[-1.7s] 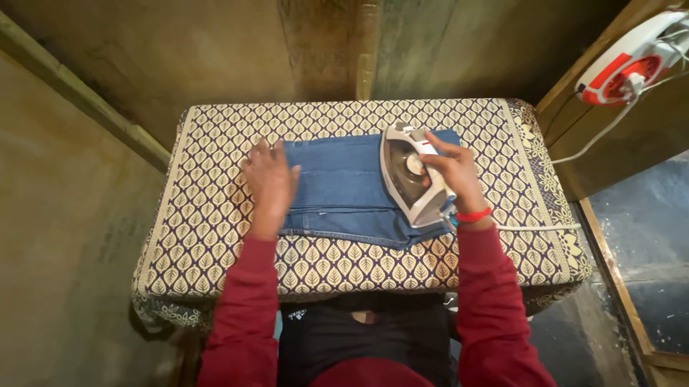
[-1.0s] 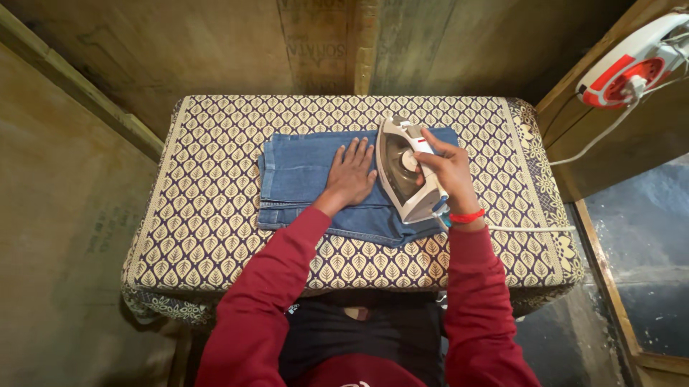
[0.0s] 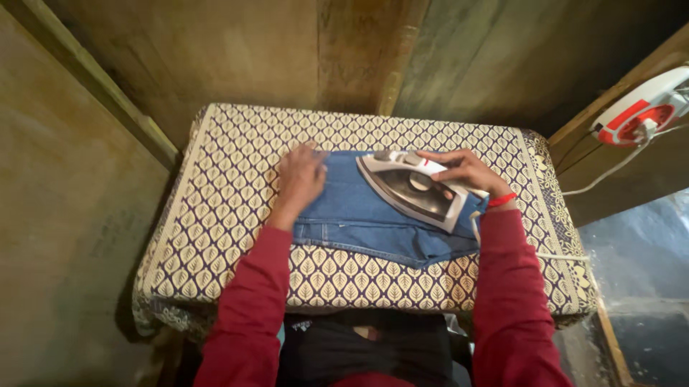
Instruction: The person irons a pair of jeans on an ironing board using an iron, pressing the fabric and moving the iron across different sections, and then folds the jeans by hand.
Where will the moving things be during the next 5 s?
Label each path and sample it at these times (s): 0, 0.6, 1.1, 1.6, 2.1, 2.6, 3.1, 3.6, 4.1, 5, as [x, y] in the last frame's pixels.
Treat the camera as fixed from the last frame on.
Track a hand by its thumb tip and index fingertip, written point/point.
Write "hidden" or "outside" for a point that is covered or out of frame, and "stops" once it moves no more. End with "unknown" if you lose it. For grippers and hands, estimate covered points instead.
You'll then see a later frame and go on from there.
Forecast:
white and grey steam iron: [416, 188] [407, 182] [364, 173] [363, 176] [363, 176] [363, 176] [365, 173] [370, 175] [336, 175] [346, 186]
white power cord: [558, 257] [558, 257] [558, 257] [498, 243] [495, 242] [484, 192] stops
left hand: [323, 170]/[324, 153] [311, 160]/[298, 147] [298, 150]/[296, 145] [297, 154]/[295, 150] [300, 154]/[297, 151] [296, 152]/[293, 149] [293, 149]/[288, 168] [294, 172]/[291, 169] [290, 171]/[291, 173] [275, 181]/[288, 174]
right hand: [435, 179]/[418, 157] [426, 169]/[407, 149] [378, 159]/[366, 136] [567, 234]/[593, 246] [539, 198]/[540, 188] [446, 220]/[448, 207] [390, 174]/[383, 152] [383, 172]/[372, 145] [345, 168]/[329, 137] [346, 172]/[332, 149]

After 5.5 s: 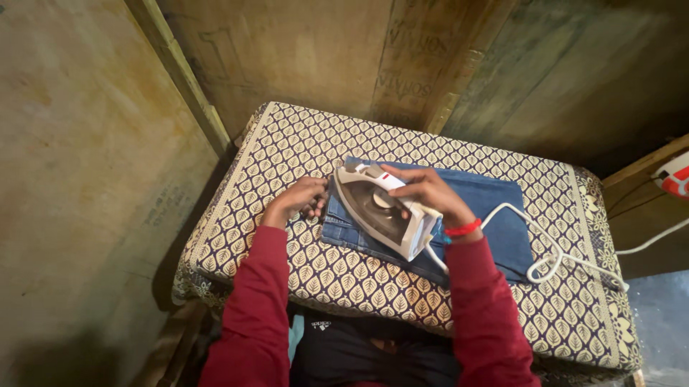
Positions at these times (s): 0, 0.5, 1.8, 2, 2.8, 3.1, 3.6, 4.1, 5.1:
white and grey steam iron: [384, 207] [372, 209] [387, 233] [393, 236] [371, 244] [386, 250] [375, 244] [370, 230] [376, 236]
left hand: [320, 193]/[335, 191] [314, 183]/[322, 185] [341, 172]/[342, 172] [339, 172]/[342, 170] [337, 163]/[338, 171] [327, 150]/[335, 164] [318, 141]/[333, 160] [312, 139]/[330, 158] [316, 142]/[331, 158]
right hand: [392, 194]/[380, 175] [378, 195]/[371, 184] [399, 228]/[380, 209] [406, 226]/[389, 210] [383, 246]/[365, 218] [392, 250]/[377, 222] [378, 241]/[371, 213] [370, 223]/[365, 197] [375, 230]/[375, 207]

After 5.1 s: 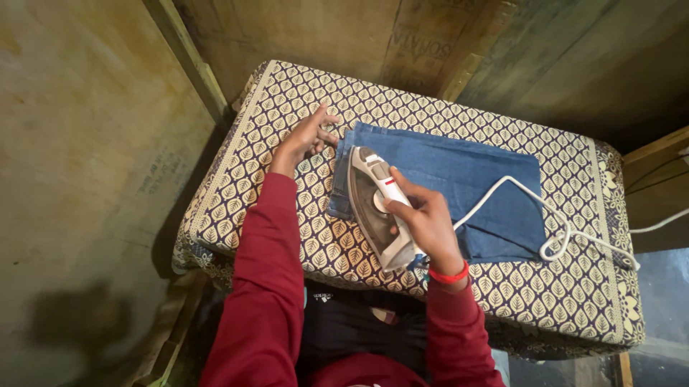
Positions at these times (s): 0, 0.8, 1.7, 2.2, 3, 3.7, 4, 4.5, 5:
white and grey steam iron: [382, 207] [371, 168] [374, 176] [369, 163] [380, 174] [372, 181] [366, 169] [366, 169] [367, 175]
left hand: [322, 104]/[336, 121] [318, 101]/[331, 116] [315, 102]/[328, 115] [316, 98]/[327, 111] [319, 98]/[330, 113] [313, 96]/[328, 114] [310, 92]/[327, 111] stops
right hand: [385, 203]/[385, 178] [378, 151]/[376, 128] [379, 164]/[377, 160] [375, 145]/[375, 132] [389, 156]/[383, 141] [377, 169]/[374, 157] [371, 155]/[371, 130] [370, 157]/[374, 130] [373, 165]/[376, 139]

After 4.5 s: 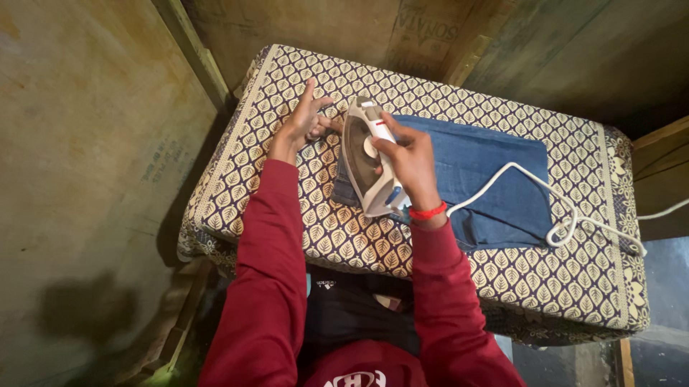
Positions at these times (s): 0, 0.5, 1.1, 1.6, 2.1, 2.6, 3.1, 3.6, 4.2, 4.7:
white and grey steam iron: [371, 157] [372, 163] [388, 174] [396, 192] [410, 195] [412, 193] [399, 202] [395, 206] [390, 200] [378, 159]
left hand: [310, 79]/[330, 99] [309, 79]/[330, 99] [315, 81]/[328, 97] [318, 83]/[333, 99] [323, 86]/[337, 101] [324, 88]/[338, 101] [324, 89]/[337, 99] [330, 90]/[338, 101] [329, 95]/[339, 108] [320, 86]/[334, 104]
right hand: [375, 144]/[379, 117] [379, 152]/[381, 126] [396, 162]/[393, 144] [408, 184]/[394, 157] [428, 186]/[409, 166] [432, 186]/[412, 167] [419, 201]/[403, 182] [418, 212]/[397, 187] [401, 196]/[394, 168] [385, 145]/[388, 117]

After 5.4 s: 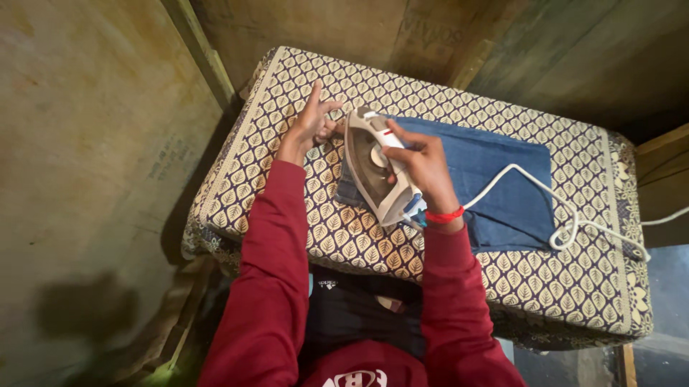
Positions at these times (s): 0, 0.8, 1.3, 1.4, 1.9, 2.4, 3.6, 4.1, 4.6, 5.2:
white and grey steam iron: [379, 167] [385, 154] [400, 193] [394, 191] [398, 202] [403, 186] [391, 175] [399, 196] [401, 188] [404, 197]
left hand: [316, 82]/[341, 104] [318, 81]/[336, 100] [329, 86]/[339, 101] [338, 91]/[343, 103] [352, 113]/[349, 131] [359, 127]/[350, 136] [340, 137]/[349, 138] [339, 129]/[350, 131] [353, 125]/[349, 135] [352, 136]/[350, 133]
right hand: [384, 152]/[382, 129] [394, 136]/[396, 110] [415, 187]/[399, 161] [408, 182]/[394, 157] [406, 198]/[399, 172] [409, 173]/[403, 156] [400, 160]/[395, 136] [417, 181]/[403, 157] [410, 179]/[406, 155] [411, 186]/[407, 160]

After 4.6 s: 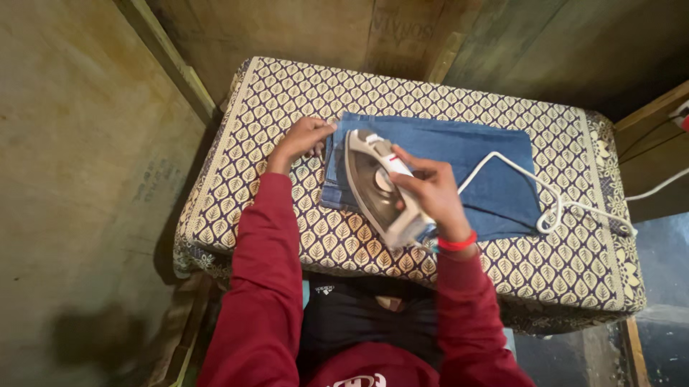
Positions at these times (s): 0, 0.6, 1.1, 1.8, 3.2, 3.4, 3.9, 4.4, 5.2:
white and grey steam iron: [385, 187] [389, 196] [380, 183] [381, 180] [401, 196] [436, 195] [438, 199] [471, 207] [488, 216]
left hand: [333, 128]/[331, 138] [333, 139]/[332, 136] [338, 144]/[331, 131] [393, 168]/[363, 110] [439, 198]/[413, 172] [478, 196]/[450, 173] [480, 202]/[450, 178] [524, 210]/[494, 185] [536, 224]/[509, 198]
right hand: [392, 179]/[387, 155] [394, 186]/[387, 160] [439, 158]/[449, 138] [519, 175]/[530, 174] [523, 173]/[536, 193] [526, 211]/[542, 214] [530, 214]/[543, 212] [535, 196]/[539, 203] [537, 193]/[539, 201]

